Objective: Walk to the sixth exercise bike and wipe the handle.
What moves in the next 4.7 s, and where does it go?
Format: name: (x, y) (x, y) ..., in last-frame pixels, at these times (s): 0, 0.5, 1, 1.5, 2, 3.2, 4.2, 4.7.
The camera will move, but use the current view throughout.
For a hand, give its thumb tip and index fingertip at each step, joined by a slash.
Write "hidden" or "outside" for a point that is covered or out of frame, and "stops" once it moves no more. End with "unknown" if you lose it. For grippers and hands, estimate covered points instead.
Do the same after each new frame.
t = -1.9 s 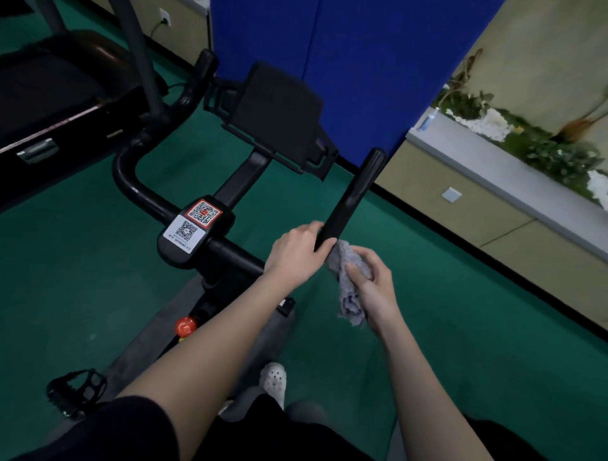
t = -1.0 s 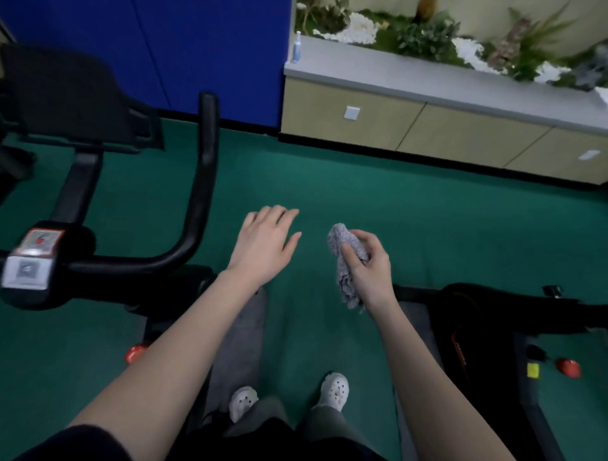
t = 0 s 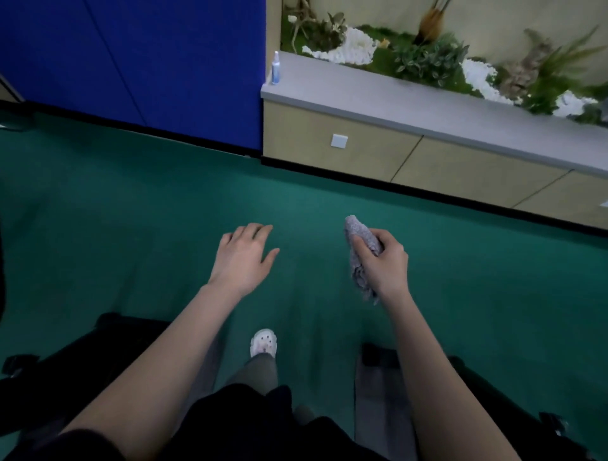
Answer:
grey cleaning cloth: (361, 255) (298, 130) (208, 67) (72, 51) outside outside outside outside
left hand: (276, 246)/(268, 222) (222, 142)/(210, 130) (159, 106)/(138, 104) (45, 109)/(19, 115) outside outside outside outside
right hand: (356, 234)/(360, 233) (290, 118)/(294, 119) (195, 58)/(196, 60) (52, 45)/(53, 45) outside outside outside outside

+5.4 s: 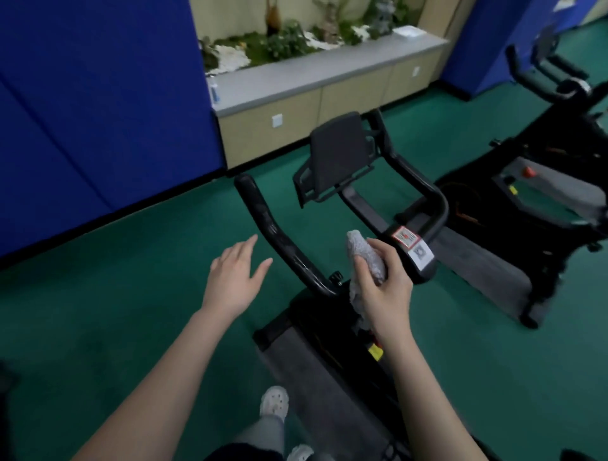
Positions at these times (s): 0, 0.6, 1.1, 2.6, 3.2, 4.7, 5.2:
grey cleaning cloth: (365, 263) (245, 166) (250, 189) (292, 239) (284, 211) (242, 206) (239, 212)
left hand: (269, 256)/(253, 232) (263, 221)/(248, 198) (263, 225)/(244, 203) (260, 221)/(246, 200) (260, 222)/(249, 206) (271, 234)/(261, 229) (271, 233)/(263, 228)
right hand: (358, 257)/(362, 243) (245, 171)/(238, 157) (243, 173)/(238, 174) (281, 222)/(276, 221) (276, 205)/(273, 200) (244, 211)/(237, 213) (250, 225)/(249, 226)

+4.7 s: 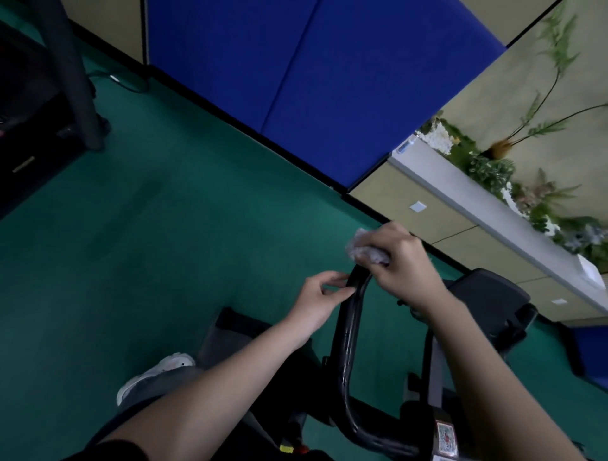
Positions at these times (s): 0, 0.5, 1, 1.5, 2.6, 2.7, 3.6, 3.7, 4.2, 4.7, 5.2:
grey cleaning cloth: (368, 251) (357, 250) (383, 231) (374, 268) (361, 312) (362, 308) (353, 352) (354, 353) (353, 340) (292, 311) (304, 307)
left hand: (353, 290)/(350, 276) (353, 289)/(351, 277) (354, 295)/(351, 278) (351, 296)/(349, 282) (365, 269)/(367, 248) (365, 269)/(368, 248) (367, 269)/(366, 246) (361, 276)/(364, 252) (371, 297)/(358, 286) (366, 293)/(360, 286) (365, 286)/(361, 285)
right hand: (363, 255)/(358, 251) (353, 268)/(350, 267) (365, 216)/(367, 226) (386, 245)/(375, 242) (356, 310)/(358, 313) (358, 305)/(361, 304) (365, 336)/(360, 340) (351, 351)/(355, 349) (348, 338)/(363, 334) (307, 306)/(303, 311) (324, 316)/(323, 315)

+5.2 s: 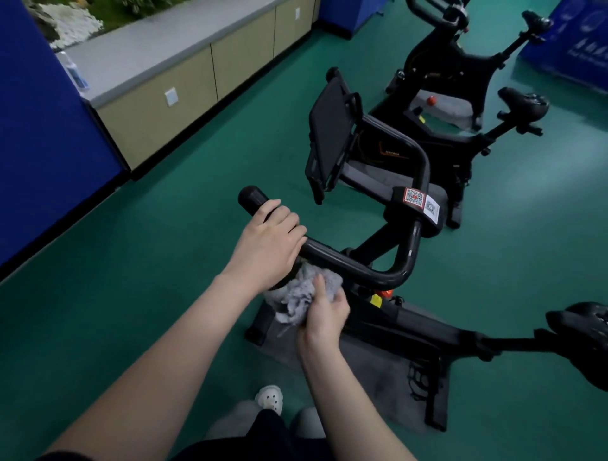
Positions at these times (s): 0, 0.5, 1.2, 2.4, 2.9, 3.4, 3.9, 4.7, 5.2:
grey cleaning cloth: (302, 294) (330, 295) (403, 280) (436, 278) (395, 261) (412, 249) (413, 241) (415, 270) (399, 295)
left hand: (301, 233)/(293, 232) (301, 231)/(293, 233) (301, 229)/(292, 234) (300, 228)/(292, 233) (301, 228)/(294, 233) (300, 226)/(292, 233) (329, 237)/(317, 240) (346, 243)/(337, 256) (347, 244)/(338, 255)
right hand: (314, 275)/(313, 275) (354, 274)/(345, 283) (388, 278)/(404, 268) (369, 255)/(369, 264) (395, 261)/(387, 259) (407, 251)/(408, 241) (408, 244)/(409, 235) (415, 248)/(411, 241) (406, 271)/(400, 260)

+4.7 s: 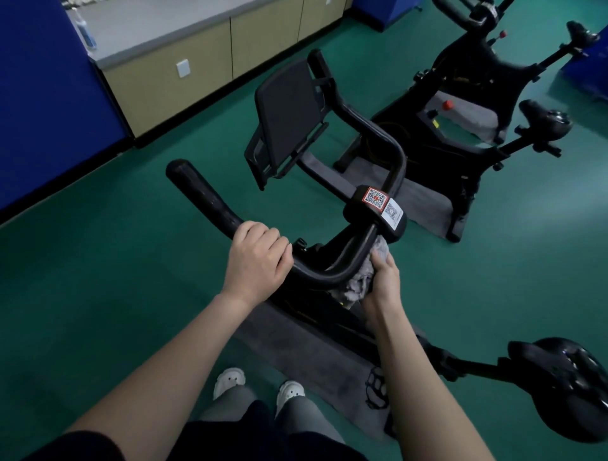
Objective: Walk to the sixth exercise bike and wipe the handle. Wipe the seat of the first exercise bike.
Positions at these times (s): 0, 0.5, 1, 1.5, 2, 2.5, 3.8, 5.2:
grey cleaning cloth: (364, 275) (342, 299) (365, 233) (335, 253) (339, 264) (412, 395) outside outside
left hand: (283, 235)/(276, 247) (283, 236)/(277, 247) (284, 236)/(278, 247) (286, 239)/(278, 246) (288, 240)/(278, 252) (369, 336)/(367, 326) outside (606, 432)/(570, 418)
right hand: (367, 252)/(366, 244) (353, 274)/(350, 262) (363, 242)/(365, 228) (337, 254)/(329, 255) (331, 259)/(325, 257) (411, 374)/(408, 363) outside outside

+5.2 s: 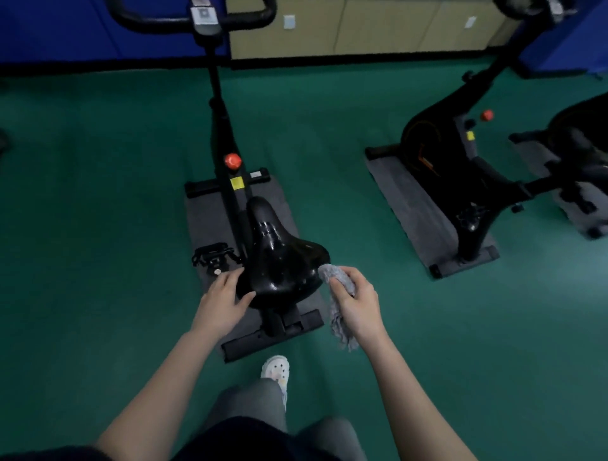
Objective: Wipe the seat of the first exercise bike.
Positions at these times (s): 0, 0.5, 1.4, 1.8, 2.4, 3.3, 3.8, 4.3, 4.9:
grey cleaning cloth: (339, 298) (283, 221) (266, 214) (247, 208) (259, 201) (306, 243) (316, 241) (306, 271) (321, 288)
left hand: (254, 291)/(241, 265) (261, 300)/(241, 273) (266, 296)/(239, 273) (265, 299)/(239, 274) (258, 285)/(242, 268) (248, 276)/(246, 265) (245, 278)/(245, 265) (257, 294)/(239, 273) (266, 305)/(237, 275)
right hand: (332, 278)/(329, 272) (279, 223)/(277, 213) (250, 244)/(251, 249) (240, 212)/(235, 215) (249, 193)/(244, 191) (306, 245)/(296, 240) (312, 235)/(303, 234) (301, 281)/(298, 264) (325, 277)/(329, 268)

